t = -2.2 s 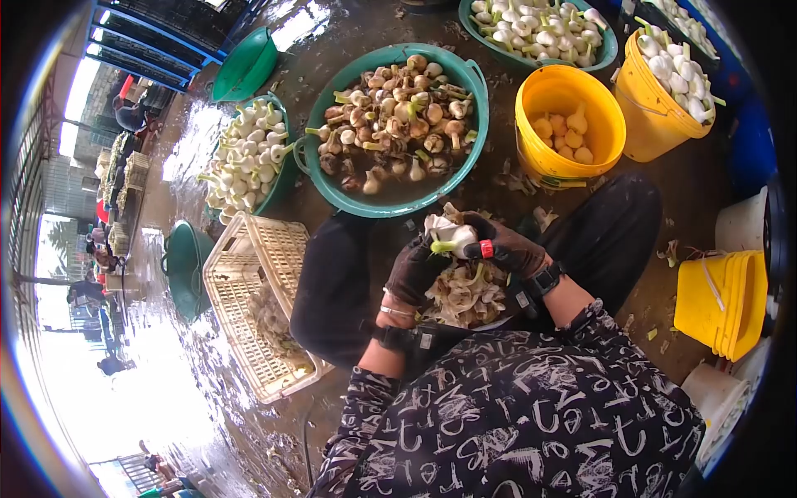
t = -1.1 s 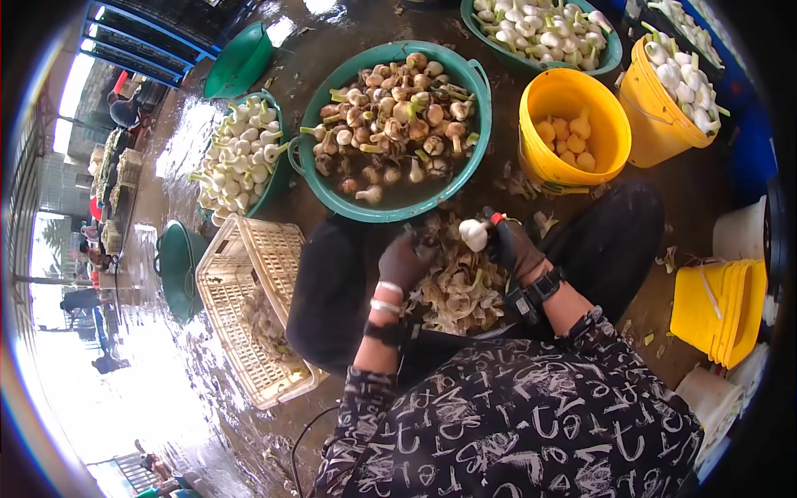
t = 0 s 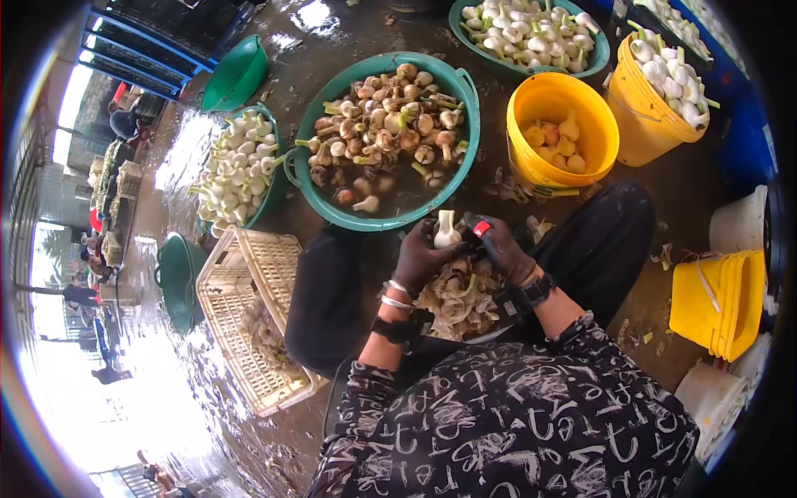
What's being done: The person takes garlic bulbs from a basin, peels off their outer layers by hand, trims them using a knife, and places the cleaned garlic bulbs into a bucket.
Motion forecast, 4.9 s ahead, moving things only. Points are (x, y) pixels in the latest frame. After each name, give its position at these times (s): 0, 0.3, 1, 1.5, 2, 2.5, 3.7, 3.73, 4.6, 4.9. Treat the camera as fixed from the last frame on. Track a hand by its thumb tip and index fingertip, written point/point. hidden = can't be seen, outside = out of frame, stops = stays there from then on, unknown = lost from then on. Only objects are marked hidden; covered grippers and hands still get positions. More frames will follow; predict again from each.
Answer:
small knife with red band: (481, 228) (477, 235) (482, 228) (514, 199) (477, 210) (469, 238) (456, 266) (458, 259) (492, 215) (494, 213)
garlic bulb: (447, 235) (458, 244) (465, 242) (489, 209) hidden hidden hidden hidden hidden hidden
garlic bulb: (369, 204) (369, 204) (369, 204) (369, 204) (384, 199) (448, 244) (430, 243) (430, 243) (464, 219) (464, 214)
left hand: (468, 249)/(452, 224) (462, 258)/(444, 222) (461, 288)/(464, 286) (402, 229)/(387, 227) (390, 206)/(379, 200) (460, 254)/(448, 234) (420, 238)/(430, 239) (418, 239)/(429, 241) (455, 234)/(461, 236) (425, 217)/(430, 219)
right hand: (467, 220)/(459, 226) (467, 237)/(455, 241) (476, 228)/(466, 231) (503, 186)/(477, 199) (473, 193)/(463, 220) (458, 229)/(459, 235) (452, 259)/(444, 241) (454, 253)/(448, 239) (481, 206)/(466, 215) (485, 206)/(470, 210)

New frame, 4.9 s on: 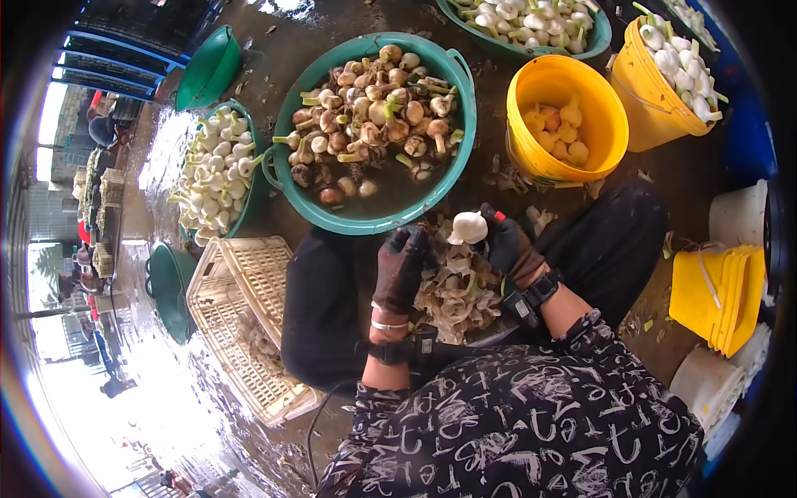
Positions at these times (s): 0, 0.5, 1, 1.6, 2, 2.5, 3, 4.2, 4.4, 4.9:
small knife with red band: (498, 217) (503, 212) (507, 200) (467, 247) (478, 237) (461, 283) (467, 247) (470, 246) (483, 235) (481, 231)
garlic bulb: (420, 171) (420, 171) (424, 167) (445, 253) (461, 251) (435, 254) (439, 244) (447, 266) (444, 262) (455, 245)
left hand: (424, 230)/(429, 231) (456, 280)/(464, 277) (438, 183)/(434, 167) (462, 269)/(442, 238) (458, 264)/(430, 232) (418, 259)/(419, 246) (427, 260)/(416, 243) (459, 277)/(443, 256) (465, 279)/(445, 260) (448, 295)/(447, 280)
right hand: (488, 209)/(472, 214) (492, 207)/(474, 213) (502, 181)/(478, 201) (454, 242)/(459, 246) (473, 229)/(459, 257) (453, 274)/(437, 236) (457, 247)/(449, 224) (453, 242)/(448, 233) (466, 238)/(454, 225) (470, 224)/(465, 219)

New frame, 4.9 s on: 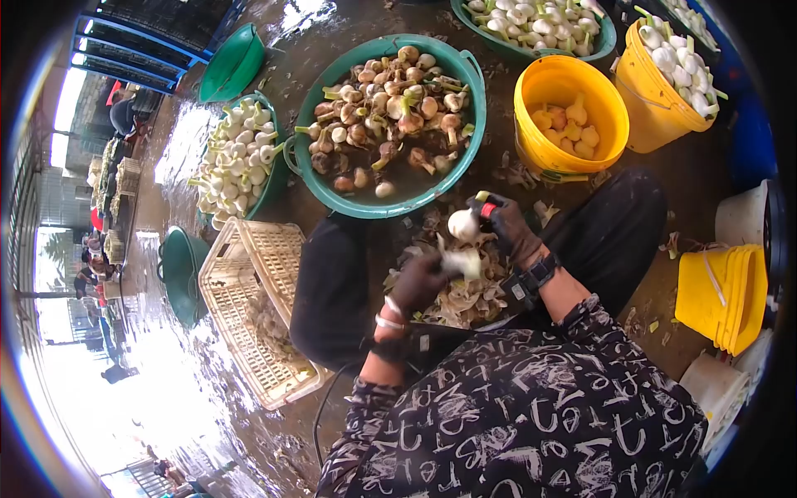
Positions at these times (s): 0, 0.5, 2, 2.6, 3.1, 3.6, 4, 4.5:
small knife with red band: (487, 210) (486, 212) (480, 201) (493, 205) (478, 233) (468, 232) (474, 235) (490, 213)
garlic bulb: (418, 158) (418, 158) (455, 203) (462, 215) (466, 237) (445, 249) (451, 261) (475, 229)
left hand: (455, 270)/(455, 257) (462, 232)/(456, 214) (471, 214)/(459, 188) (472, 232)/(453, 204) (447, 241)/(444, 227) (408, 247)/(424, 238) (445, 292)/(433, 258) (439, 307)/(442, 289)
right hand: (477, 202)/(473, 199) (473, 208)/(469, 205) (470, 189)/(473, 200) (489, 195)/(464, 210) (464, 234)/(449, 225) (456, 237)/(449, 226) (468, 243)/(453, 238) (475, 216)/(463, 221)

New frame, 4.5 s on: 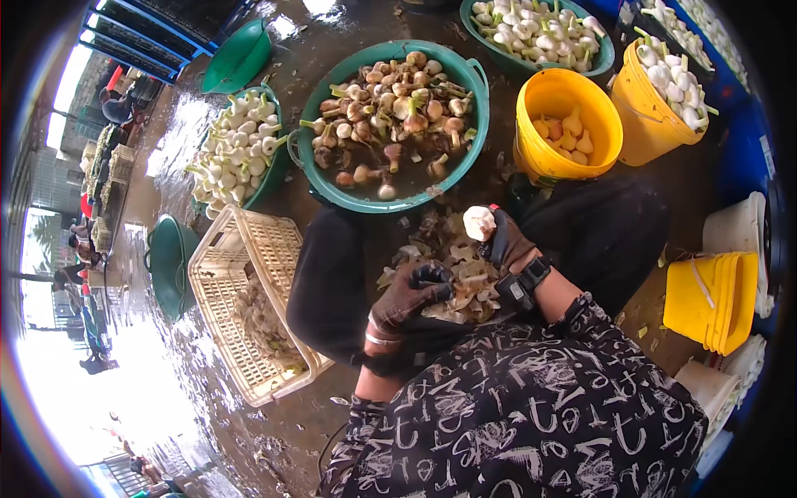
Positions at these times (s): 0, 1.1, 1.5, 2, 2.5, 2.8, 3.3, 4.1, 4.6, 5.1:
small knife with red band: (493, 208) (508, 193) (511, 182) (480, 211) (482, 217) (477, 240) (487, 207) (536, 169) (472, 207) (486, 210)
garlic bulb: (478, 223) (481, 202) (573, 101) hidden hidden hidden hidden hidden hidden hidden
garlic bulb: (437, 169) (437, 169) (439, 156) (456, 209) (464, 225) (458, 224) (465, 224) (587, 107) hidden hidden
garlic bulb: (387, 192) (387, 192) (387, 192) (387, 192) (387, 192) (387, 192) (387, 192) (380, 184) (454, 212) (468, 220)
left hand: (448, 291)/(449, 276) (445, 224)/(430, 211) (452, 169)/(439, 159) (473, 220)/(462, 196) (466, 235)/(461, 220) (439, 216)/(446, 215) (450, 240)/(453, 240) (396, 181)/(369, 182) (470, 218)/(459, 196) (471, 227)/(452, 199)
right hand: (479, 210)/(466, 215) (493, 190)/(473, 201) (508, 165)/(482, 181) (472, 202)/(470, 205) (473, 212)/(461, 223) (463, 241)/(454, 206) (478, 209)/(471, 210) (533, 151)/(487, 165) (466, 196)/(467, 206) (481, 200)/(462, 215)

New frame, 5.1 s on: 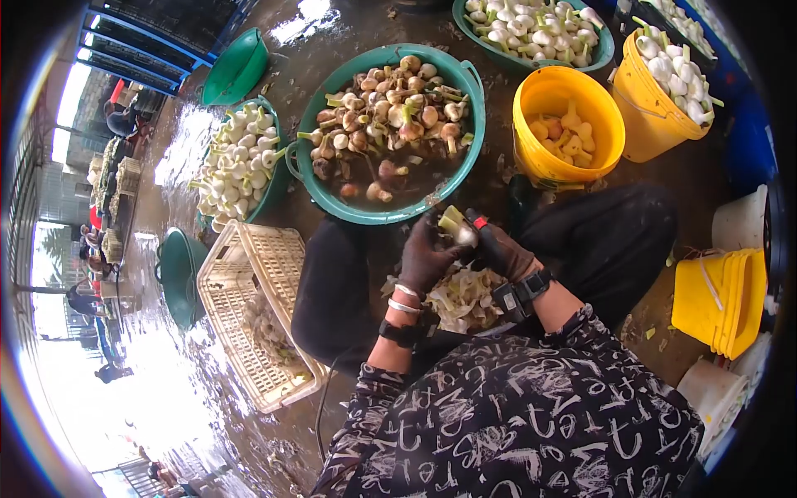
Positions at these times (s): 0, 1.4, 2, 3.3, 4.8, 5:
small knife with red band: (479, 223) (535, 171) (470, 216) (488, 216) (474, 238) (470, 233)
garlic bulb: (462, 233) (569, 106) hidden hidden hidden hidden
garlic bulb: (376, 192) (385, 195) (445, 216) (458, 235) hidden hidden
left hand: (465, 241)/(445, 213) (399, 202)/(390, 180) (459, 228)/(447, 202) (442, 237)/(446, 240) (395, 209)/(383, 205) (391, 181)/(370, 158)
right hand: (473, 214)/(456, 229) (535, 152)/(489, 162) (462, 206)/(466, 220) (490, 222)/(472, 222) (466, 229)/(459, 243) (461, 224)/(459, 235)

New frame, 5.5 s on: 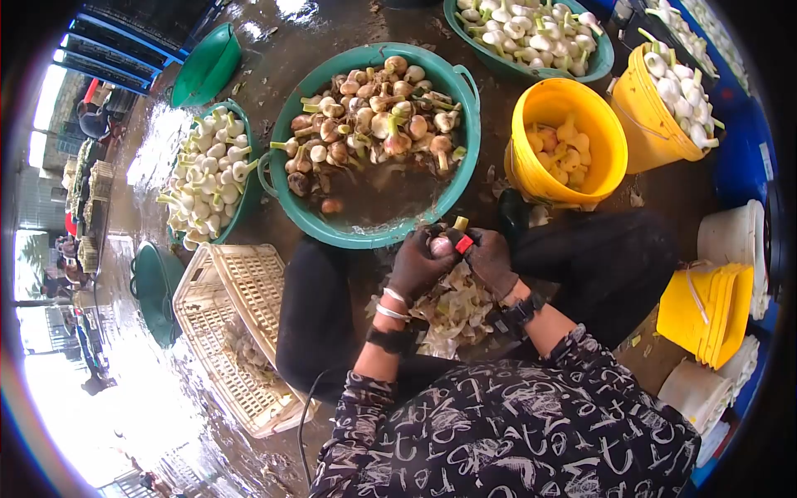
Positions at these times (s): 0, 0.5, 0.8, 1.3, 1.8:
small knife with red band: (463, 244) (490, 249) (482, 255) (478, 266) (479, 277)
garlic bulb: (441, 247) (447, 263) (472, 280) (471, 288) (441, 271)
left hand: (459, 253)/(444, 230) (461, 276)/(453, 258) (461, 295)/(459, 261) (458, 294)/(461, 279) (430, 292)/(423, 270)
right hand: (454, 233)/(462, 242) (480, 242)/(467, 256) (471, 276)/(466, 281) (464, 283)/(462, 292) (471, 277)/(452, 262)

